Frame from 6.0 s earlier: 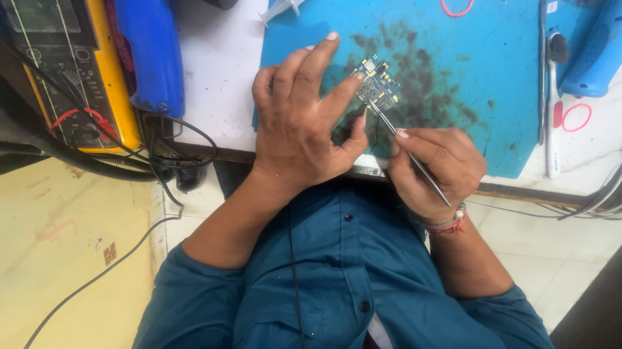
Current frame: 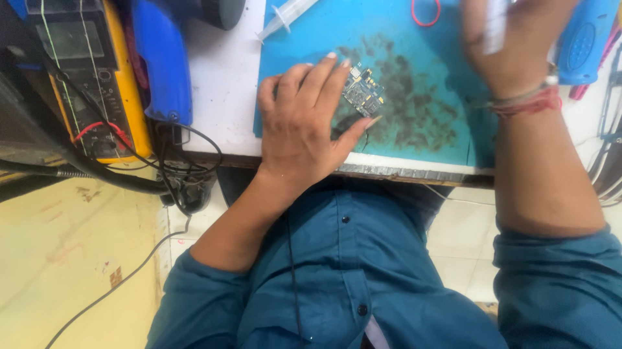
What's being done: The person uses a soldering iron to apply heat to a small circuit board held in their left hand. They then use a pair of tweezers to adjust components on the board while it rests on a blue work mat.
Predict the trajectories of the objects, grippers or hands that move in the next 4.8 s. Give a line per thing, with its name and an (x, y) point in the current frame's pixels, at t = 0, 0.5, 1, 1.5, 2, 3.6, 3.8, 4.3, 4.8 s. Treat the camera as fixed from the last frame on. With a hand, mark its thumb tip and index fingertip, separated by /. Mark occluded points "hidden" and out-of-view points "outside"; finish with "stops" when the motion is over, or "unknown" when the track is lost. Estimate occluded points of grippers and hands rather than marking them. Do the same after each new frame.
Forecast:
small circuit board: (363, 92) (325, 43) (323, 42) (354, 70) (381, 91) (387, 96) (387, 95) (389, 95) (393, 93)
metal tweezers: hidden (515, 34) (541, 36) (578, 40) hidden hidden outside outside outside
left hand: (368, 119)/(342, 63) (296, 61)/(321, 24) (278, 57)/(329, 35) (345, 74)/(335, 41) (388, 127)/(371, 62) (384, 121)/(379, 66) (386, 119)/(381, 63) (387, 121)/(383, 64) (391, 121)/(387, 63)

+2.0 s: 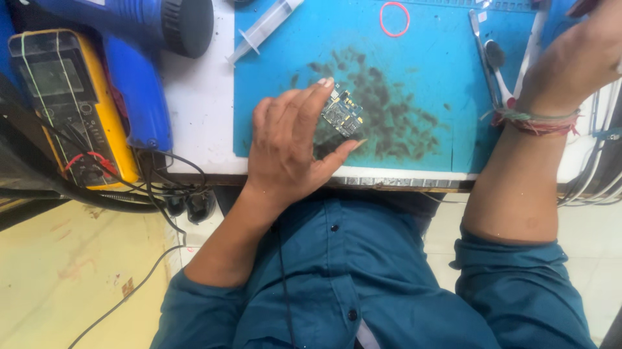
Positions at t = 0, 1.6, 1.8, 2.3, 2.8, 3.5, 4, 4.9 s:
black and orange screen protector packets: hidden outside outside outside (459, 16) stops
left hand: (354, 143)/(325, 84) (349, 138)/(336, 87) (351, 136)/(337, 84) (352, 138)/(339, 85) (355, 138)/(343, 83) (353, 137)/(340, 81) (353, 141)/(339, 85) (350, 142)/(336, 87)
right hand: (566, 7)/(559, 9) outside outside outside outside outside unknown

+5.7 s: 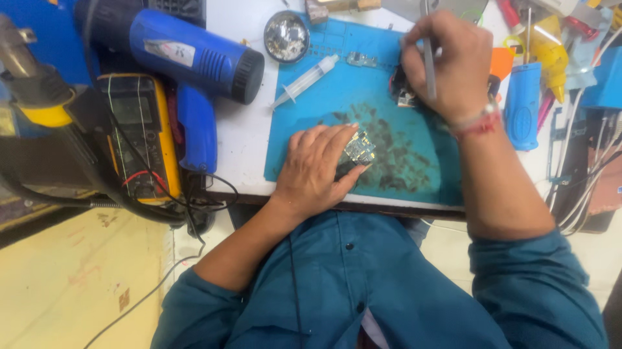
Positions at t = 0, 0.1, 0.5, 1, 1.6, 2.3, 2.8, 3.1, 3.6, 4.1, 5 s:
small circuit board: (359, 147) (357, 149) (358, 145) (356, 146) (352, 146) (350, 147) (349, 147) (350, 146) (349, 147) (348, 147) (340, 148)
metal tweezers: (428, 53) (417, 99) (443, 145) (444, 154) (412, 148) (431, 154) (419, 184) (420, 186) (414, 179) (408, 176) (419, 176)
left hand: (361, 169)/(352, 125) (360, 169)/(352, 125) (358, 167)/(350, 124) (356, 171)/(349, 125) (352, 171)/(346, 128) (351, 170)/(340, 127) (352, 167)/(339, 126) (354, 167)/(340, 126) (354, 167)/(340, 128) (354, 168)/(339, 128) (193, 191)/(157, 180)
right hand: (409, 50)/(409, 52) (401, 90)/(400, 89) (421, 135)/(427, 136) (424, 143)/(426, 124) (390, 147)/(396, 139) (420, 149)/(429, 127) (404, 169)/(413, 161) (402, 169)/(408, 164) (394, 166)/(399, 159) (388, 166)/(393, 156) (403, 156)/(409, 149)

